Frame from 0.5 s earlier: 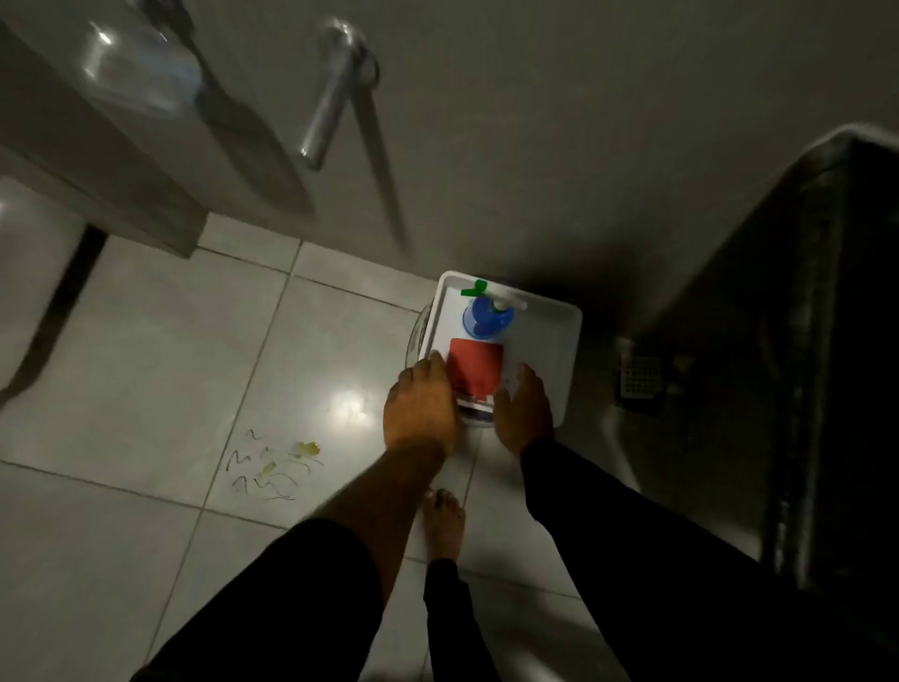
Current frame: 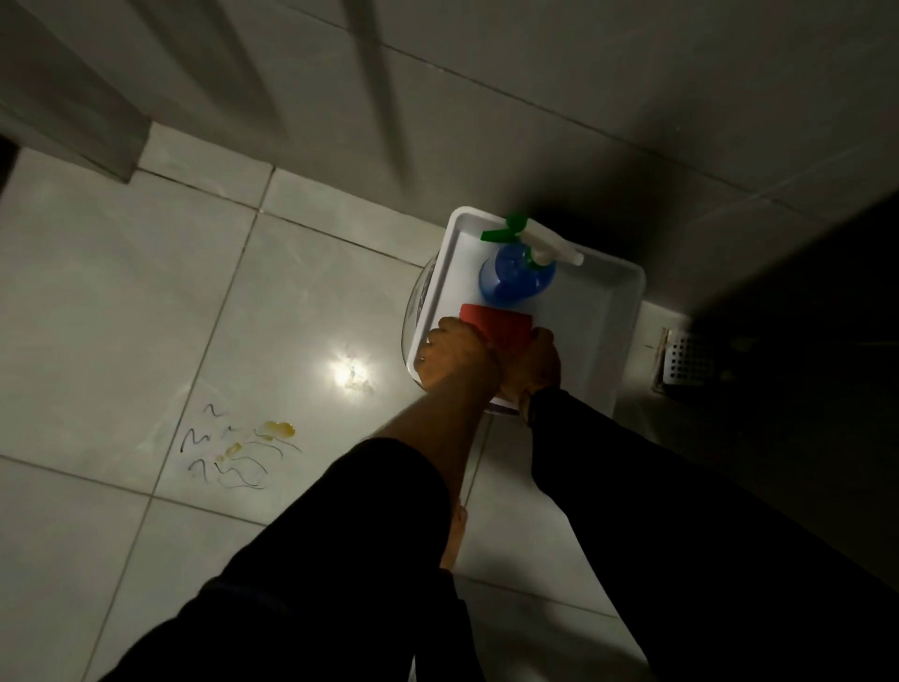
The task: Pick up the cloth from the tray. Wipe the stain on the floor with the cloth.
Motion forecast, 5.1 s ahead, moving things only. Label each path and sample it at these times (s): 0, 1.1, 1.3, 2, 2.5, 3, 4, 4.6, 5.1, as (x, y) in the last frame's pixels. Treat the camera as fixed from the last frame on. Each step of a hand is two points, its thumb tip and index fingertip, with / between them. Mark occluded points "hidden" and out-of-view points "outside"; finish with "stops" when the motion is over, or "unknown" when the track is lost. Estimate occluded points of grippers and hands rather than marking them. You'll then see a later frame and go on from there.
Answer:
folded red cloth: (497, 332) (198, 470) (150, 423) (254, 482) (259, 477) (264, 480) (262, 477) (241, 514) (191, 381)
left hand: (495, 355)/(451, 335) (166, 548)/(134, 536) (188, 516)/(151, 507) stops
right hand: (487, 345)/(523, 338) (200, 469)/(199, 453) (153, 432)/(160, 406) (263, 482)/(232, 461) (269, 490)/(247, 471) (264, 475)/(251, 452) (261, 479)/(254, 458) (260, 532)/(228, 517) (200, 397)/(178, 368)

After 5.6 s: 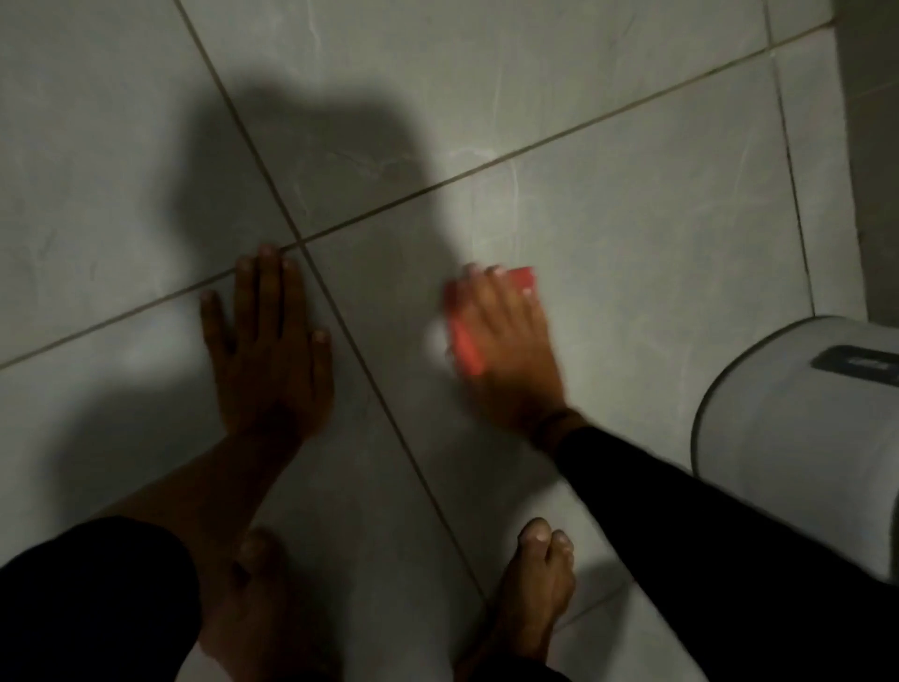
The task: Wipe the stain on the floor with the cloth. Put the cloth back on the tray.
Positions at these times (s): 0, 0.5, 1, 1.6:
folded red cloth: (490, 315) (586, 406) outside outside
left hand: (313, 330)/(274, 262) (314, 329)/(275, 260) outside outside
right hand: (474, 331)/(486, 272) (551, 412)/(586, 382) outside outside

